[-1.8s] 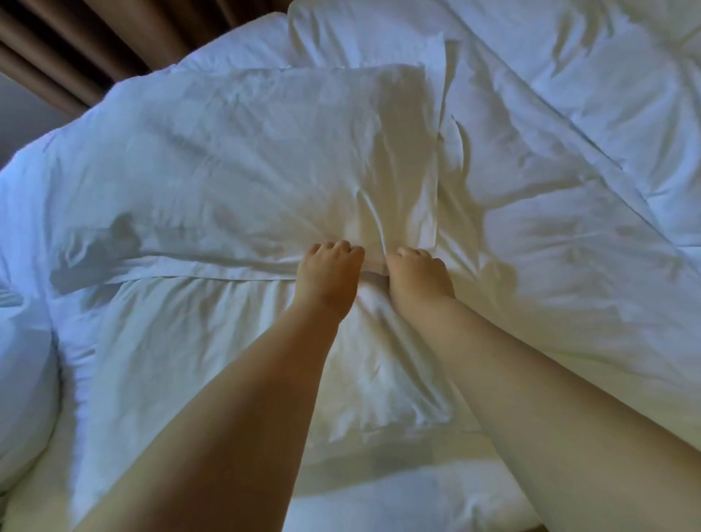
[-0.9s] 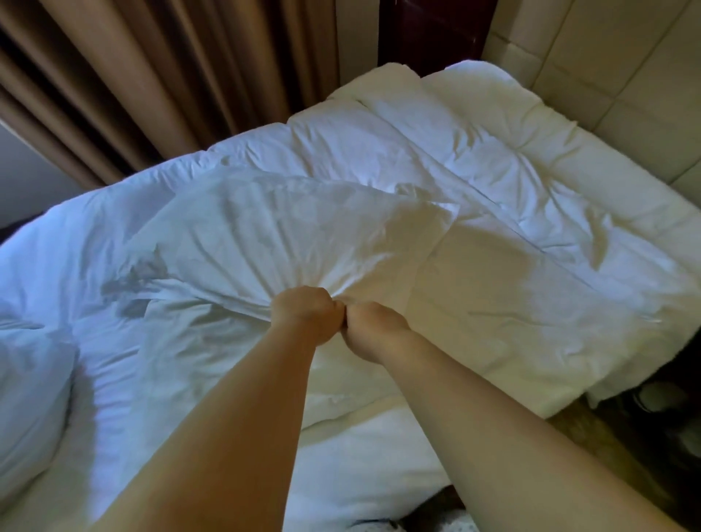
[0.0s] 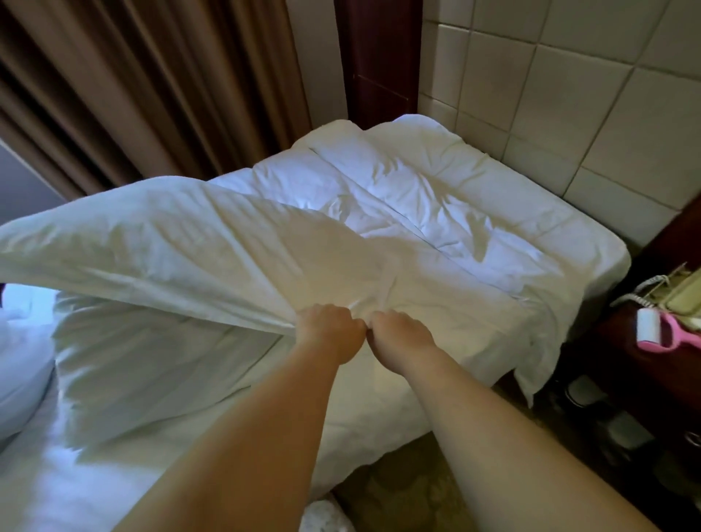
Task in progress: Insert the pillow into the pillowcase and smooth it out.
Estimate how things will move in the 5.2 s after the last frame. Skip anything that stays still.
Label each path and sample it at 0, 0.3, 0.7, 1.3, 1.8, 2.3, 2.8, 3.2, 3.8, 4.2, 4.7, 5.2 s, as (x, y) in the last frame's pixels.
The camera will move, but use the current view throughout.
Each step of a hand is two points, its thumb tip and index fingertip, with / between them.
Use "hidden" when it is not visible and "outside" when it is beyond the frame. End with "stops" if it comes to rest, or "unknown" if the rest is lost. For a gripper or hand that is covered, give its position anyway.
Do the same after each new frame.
white pillow: (208, 252) (208, 248) (216, 237) (237, 222) (217, 237) (188, 192) (103, 30) (300, 41) (480, 104) (483, 139) (553, 94) outside
left hand: (352, 317)/(339, 326) (319, 302)/(306, 306) (275, 262)/(275, 270) (320, 255)/(334, 261) (300, 254)/(302, 260) (194, 131)/(203, 134) outside outside (432, 39)/(413, 35) (435, 94)/(428, 71) (493, 9)/(494, 2) outside
right hand: (375, 322)/(371, 329) (335, 312)/(333, 315) (282, 278)/(290, 286) (287, 258)/(295, 269) (276, 264)/(274, 267) (207, 147)/(210, 150) outside outside (466, 48)/(462, 26) (487, 76)/(487, 76) (560, 10)/(551, 9) outside

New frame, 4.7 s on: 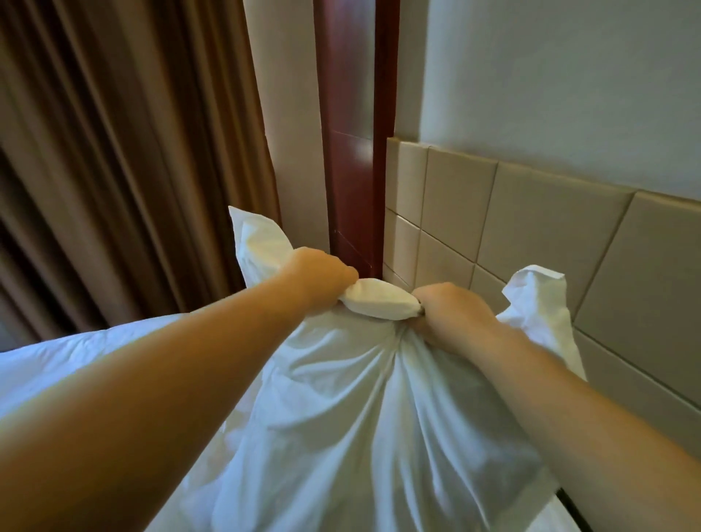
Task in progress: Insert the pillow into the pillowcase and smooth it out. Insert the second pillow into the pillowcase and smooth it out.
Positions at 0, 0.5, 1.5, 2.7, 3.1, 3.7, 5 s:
white pillow: (394, 433) (502, 320) (373, 231) (410, 228) (403, 261) stops
left hand: (339, 291)/(348, 279) (423, 165)/(437, 152) (354, 162)/(367, 150) (390, 167)/(390, 155) (413, 190)/(414, 182) (401, 255)/(406, 252) outside/(308, 527)
right hand: (415, 314)/(403, 312) (504, 196)/(501, 201) (380, 166)/(379, 174) (443, 176)/(442, 172) (453, 183)/(446, 180) (422, 247)/(422, 246) (361, 519)/(358, 515)

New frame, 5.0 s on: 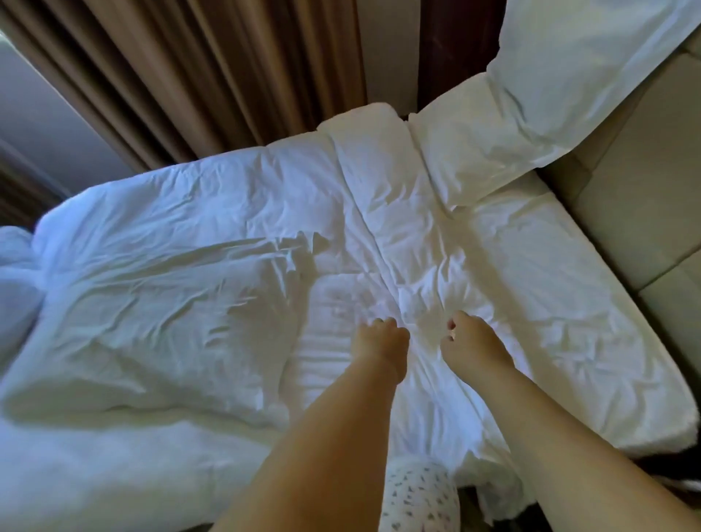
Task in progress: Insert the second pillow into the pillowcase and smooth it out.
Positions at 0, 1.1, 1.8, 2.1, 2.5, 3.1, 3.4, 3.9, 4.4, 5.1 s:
white pillow: (170, 335) (170, 335) (192, 309) (157, 307) (157, 255) (144, 292) (380, 459) (449, 370) (633, 122) (543, 163)
left hand: (390, 350)/(396, 334) (260, 283)/(277, 277) (260, 296)/(264, 300) (211, 268)/(219, 269) (113, 155)/(88, 149) outside (308, 229)/(302, 198) (404, 188)/(394, 184) outside outside
right hand: (452, 336)/(449, 332) (275, 330)/(286, 330) (246, 316)/(245, 324) (217, 285)/(217, 299) (126, 172)/(128, 189) unknown

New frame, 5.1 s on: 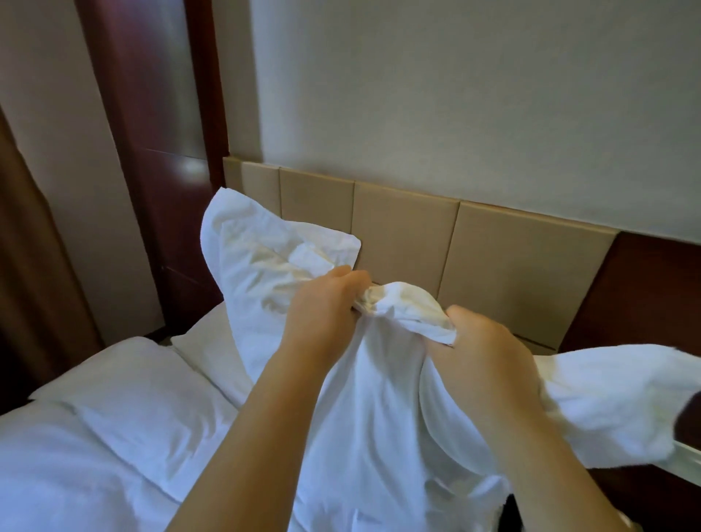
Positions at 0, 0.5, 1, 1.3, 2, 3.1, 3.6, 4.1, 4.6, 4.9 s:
white pillow: (383, 417) (426, 349) (440, 321) (438, 323) (395, 316) (367, 390) (399, 394) (399, 394) (397, 408) (399, 408)
left hand: (349, 305)/(351, 305) (409, 269)/(405, 267) (424, 246)/(422, 246) (410, 240)/(413, 241) (305, 370)/(307, 368) (274, 428)/(279, 435) (338, 479)/(342, 467) outside (439, 521)/(439, 489) (437, 499)/(438, 492)
right hand: (440, 329)/(461, 349) (470, 273)/(494, 282) (478, 256)/(478, 259) (475, 257)/(474, 255) (338, 374)/(336, 366) (284, 420)/(286, 427) (362, 481)/(358, 484) outside (448, 515)/(444, 509) (452, 502)/(446, 505)

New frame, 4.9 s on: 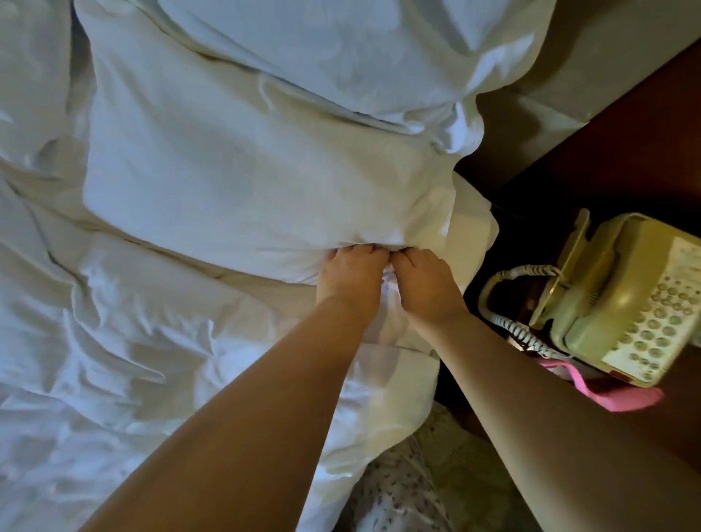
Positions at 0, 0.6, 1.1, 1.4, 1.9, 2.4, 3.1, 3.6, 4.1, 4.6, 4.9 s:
white pillow: (307, 104) (316, 59) hidden hidden outside hidden hidden outside outside outside outside
left hand: (376, 267)/(382, 253) (334, 339)/(352, 313) unknown
right hand: (401, 270)/(394, 268) (362, 342)/(352, 317) unknown

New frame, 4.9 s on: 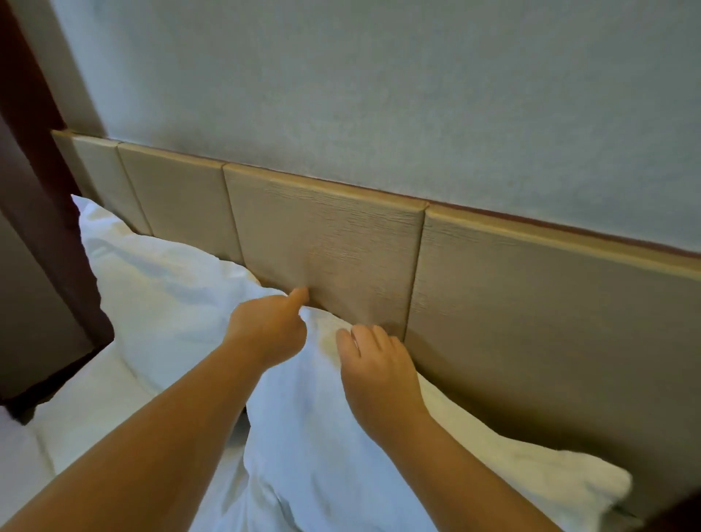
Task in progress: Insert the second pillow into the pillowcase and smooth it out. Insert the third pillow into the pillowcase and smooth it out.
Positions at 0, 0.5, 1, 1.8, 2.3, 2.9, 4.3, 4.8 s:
white pillow: (350, 466) (380, 492) (385, 497) (395, 475) outside outside hidden hidden
left hand: (300, 308)/(307, 283) (450, 441)/(454, 406) (442, 444)/(435, 407) (461, 390)/(451, 371) outside unknown
right hand: (333, 378)/(342, 355) (448, 463)/(459, 452) (437, 442)/(452, 422) (479, 432)/(485, 420) outside unknown

